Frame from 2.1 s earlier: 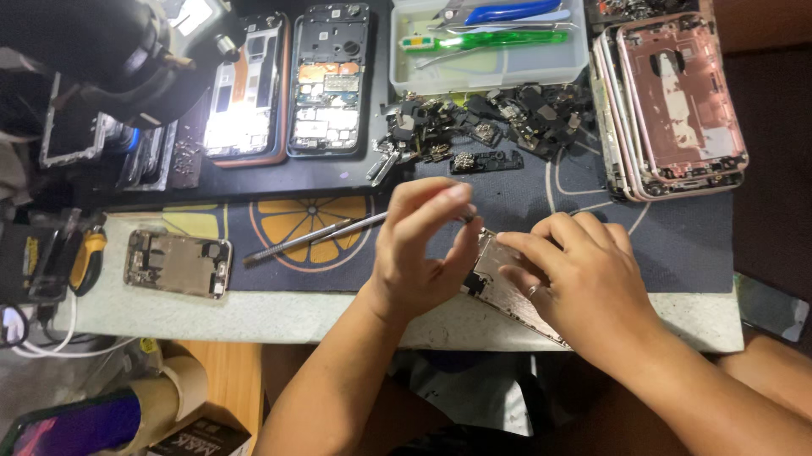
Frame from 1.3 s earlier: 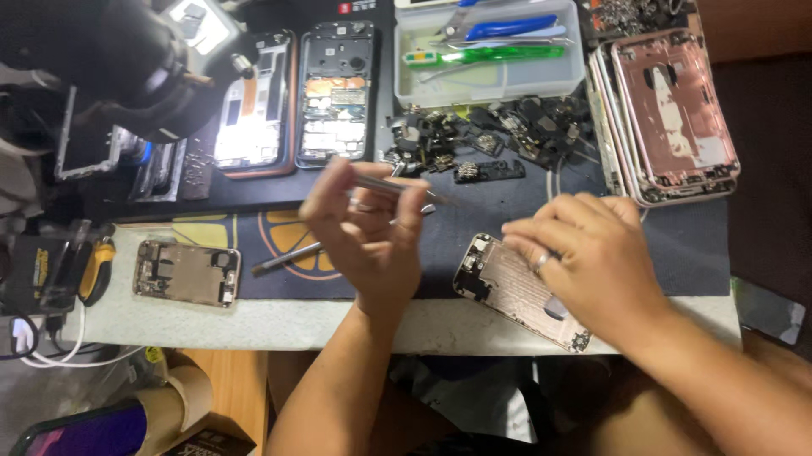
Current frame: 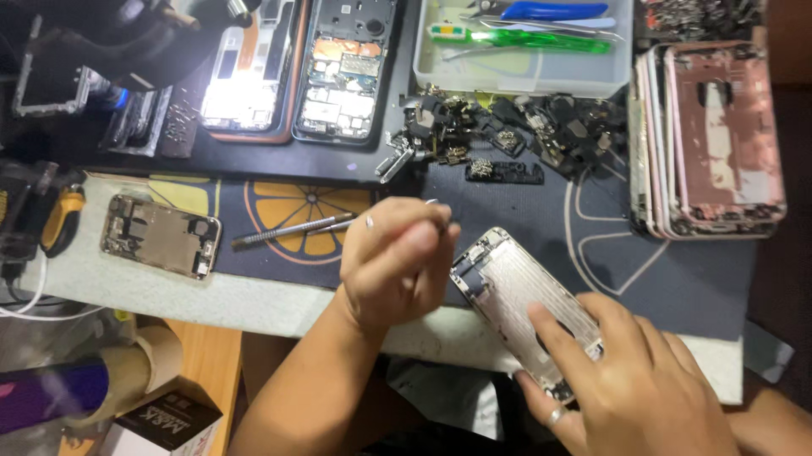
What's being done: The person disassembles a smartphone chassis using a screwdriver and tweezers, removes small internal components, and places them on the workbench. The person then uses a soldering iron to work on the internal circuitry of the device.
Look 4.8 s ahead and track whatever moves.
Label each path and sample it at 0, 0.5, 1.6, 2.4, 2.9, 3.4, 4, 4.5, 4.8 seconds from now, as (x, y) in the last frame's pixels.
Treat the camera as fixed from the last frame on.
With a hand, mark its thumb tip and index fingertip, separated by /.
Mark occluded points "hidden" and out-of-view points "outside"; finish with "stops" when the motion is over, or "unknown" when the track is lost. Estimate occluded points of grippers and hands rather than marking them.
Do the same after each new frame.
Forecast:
red-capped precision screwdriver: (447, 228) (446, 253) (456, 250) (448, 232) (448, 228) (448, 224) (449, 225) (470, 207) (473, 211)
left hand: (451, 223)/(428, 221) (472, 248)/(455, 251) (483, 256)/(475, 244) (479, 240)/(464, 217) (476, 232)/(457, 207) (481, 240)/(467, 211) (481, 235)/(467, 199) (481, 232)/(480, 196) (505, 250)/(495, 205)
right hand: (534, 386)/(541, 312) (541, 393)/(538, 316) (544, 392)/(542, 311) (541, 390)/(543, 315) (561, 397)/(543, 318) (542, 388)/(540, 317) (542, 385)/(542, 320) stops

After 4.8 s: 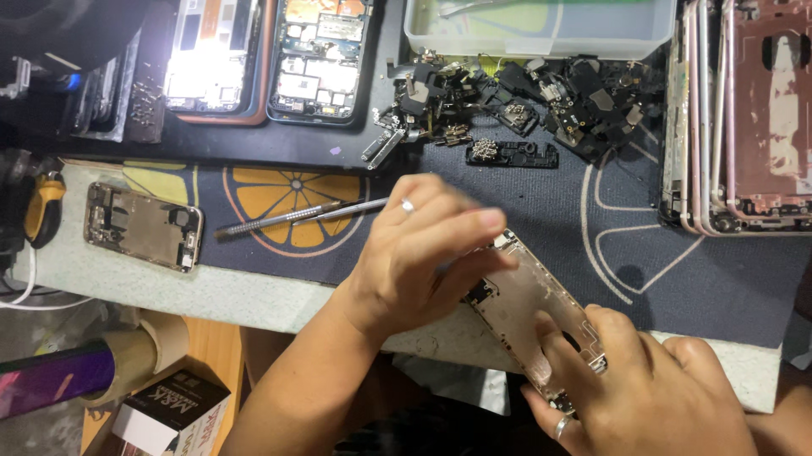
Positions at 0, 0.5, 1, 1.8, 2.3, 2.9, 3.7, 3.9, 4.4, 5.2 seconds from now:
gold smartphone chassis: (535, 318) (536, 311) (535, 312) (535, 307) (534, 307) (525, 330) (525, 330) (522, 311) (531, 314) (522, 314)
red-capped precision screwdriver: (470, 217) (477, 224) (478, 235) (462, 245) (456, 249) (456, 255) (340, 251) (401, 260) (457, 256) (461, 247)
left hand: (509, 259)/(496, 215) (490, 241)/(491, 204) (473, 235)/(477, 206) (480, 246)/(460, 216) (473, 242)/(437, 232) (465, 261)/(396, 195) (371, 245)/(241, 276) (427, 254)/(337, 270) (481, 256)/(454, 250) (476, 257)/(450, 214)
right hand: (542, 392)/(546, 316) (546, 393)/(548, 316) (541, 395)/(549, 319) (539, 392)/(546, 316) (545, 386)/(545, 311) (532, 317)/(538, 288) (532, 267)/(542, 197) (521, 391)/(530, 276) (529, 387)/(524, 290) (528, 388)/(522, 291)

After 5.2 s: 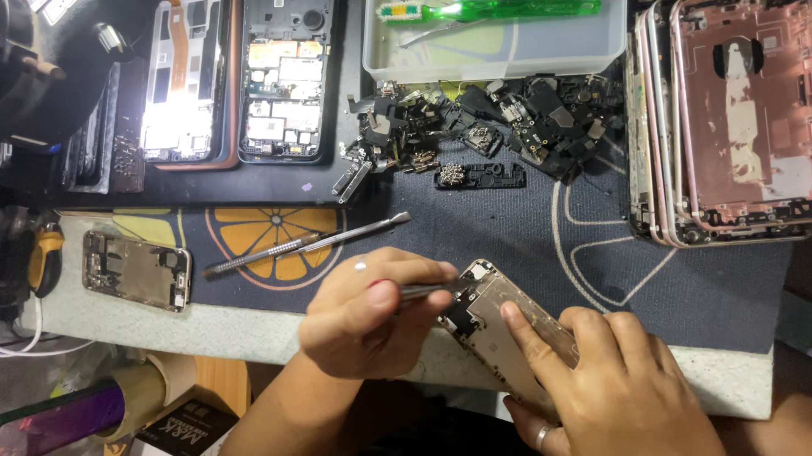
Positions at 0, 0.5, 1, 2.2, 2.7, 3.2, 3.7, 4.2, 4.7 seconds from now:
red-capped precision screwdriver: (424, 290) (432, 275) (480, 352) (467, 338) (464, 336) (464, 339) (408, 370) (345, 290) (403, 351)
left hand: (447, 293)/(401, 267) (451, 282)/(388, 241) (468, 414)/(484, 379) (463, 408)/(479, 356) (463, 393)/(475, 355) (461, 386)/(476, 353) (442, 355)/(421, 344) (360, 294)/(279, 278) (429, 341)/(379, 360)
right hand: (525, 411)/(511, 313) (522, 413)/(513, 314) (521, 411)/(514, 316) (521, 412)/(514, 314) (517, 403)/(511, 315) (517, 404)/(513, 315) (516, 408)/(521, 314) (506, 415)/(512, 321) (508, 414)/(512, 320)

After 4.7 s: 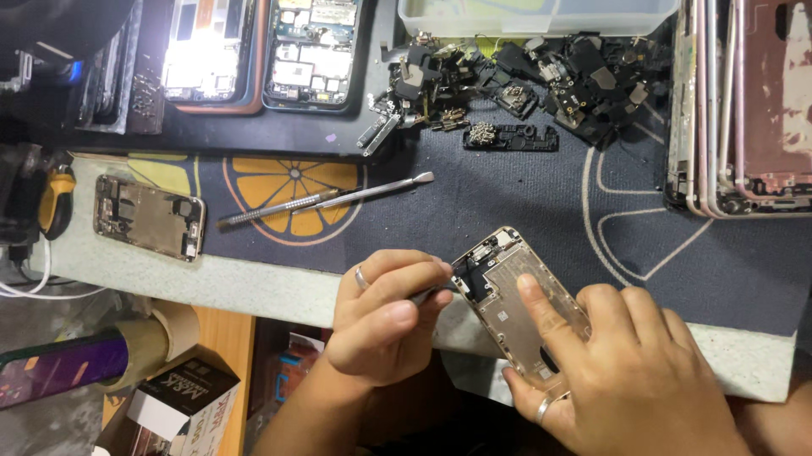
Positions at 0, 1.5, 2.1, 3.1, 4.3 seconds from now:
red-capped precision screwdriver: (426, 295) (377, 326) (380, 323) (393, 311) (440, 265)
left hand: (450, 291)/(404, 297) (401, 314)/(321, 329) (402, 316)/(327, 327) (406, 316)/(334, 302) (463, 287)/(467, 284)

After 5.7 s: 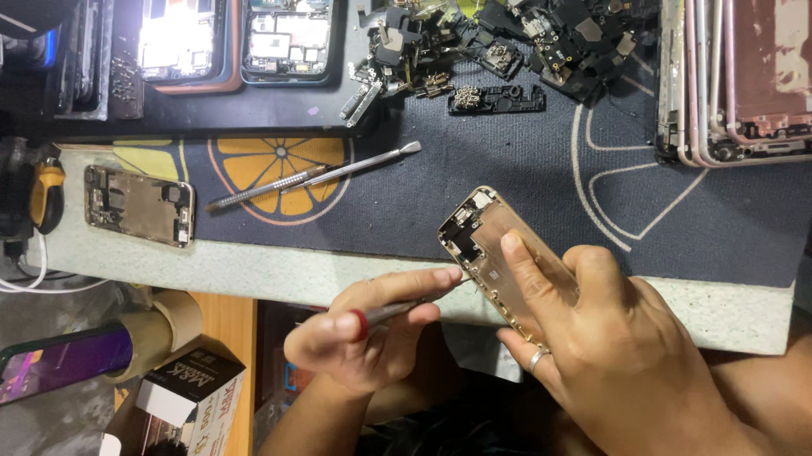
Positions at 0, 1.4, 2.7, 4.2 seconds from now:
gold smartphone chassis: (509, 269) (526, 256) stops
red-capped precision screwdriver: (406, 305) (397, 299) (389, 304) (368, 295)
left hand: (423, 312)/(366, 315) (413, 296)/(351, 316) (418, 299)/(349, 316) (391, 298)/(325, 305)
right hand: (515, 347)/(518, 244) (493, 281)/(498, 263) (430, 39)/outside (539, 264)/(569, 168)

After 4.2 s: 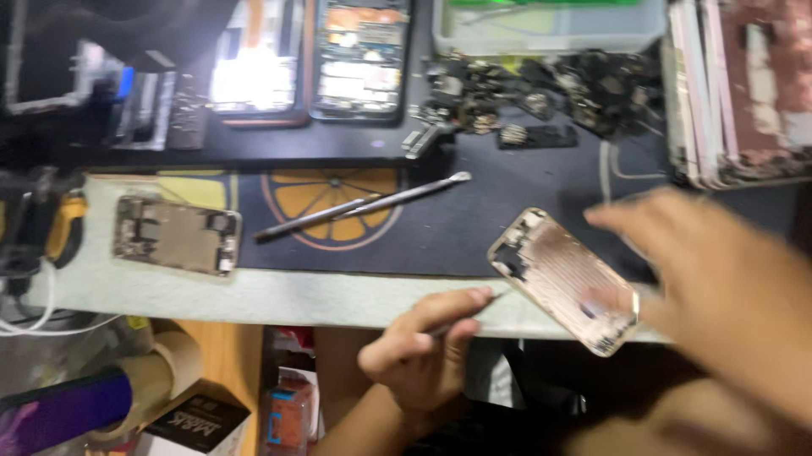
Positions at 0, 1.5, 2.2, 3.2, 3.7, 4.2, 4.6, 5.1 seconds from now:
gold smartphone chassis: (566, 281) (570, 266) (567, 262) (559, 262) (565, 268) (577, 275) (584, 282) (581, 280)
red-capped precision screwdriver: (454, 323) (531, 341) (550, 336) (516, 309) (522, 317) (525, 328) (528, 366) (519, 357)
left hand: (471, 327)/(419, 332) (546, 321)/(551, 301) (563, 342)/(535, 349) (526, 307)/(499, 329) (527, 326)/(491, 346) (533, 312)/(505, 354) (549, 316)/(536, 377) (535, 316)/(531, 347)
right hand: (586, 297)/(602, 217) (602, 318)/(612, 270) (602, 310)/(608, 260) (591, 312)/(592, 260) (613, 277)/(592, 286) (634, 271)/(612, 283) (640, 237)/(639, 290) (661, 221)/(607, 279)

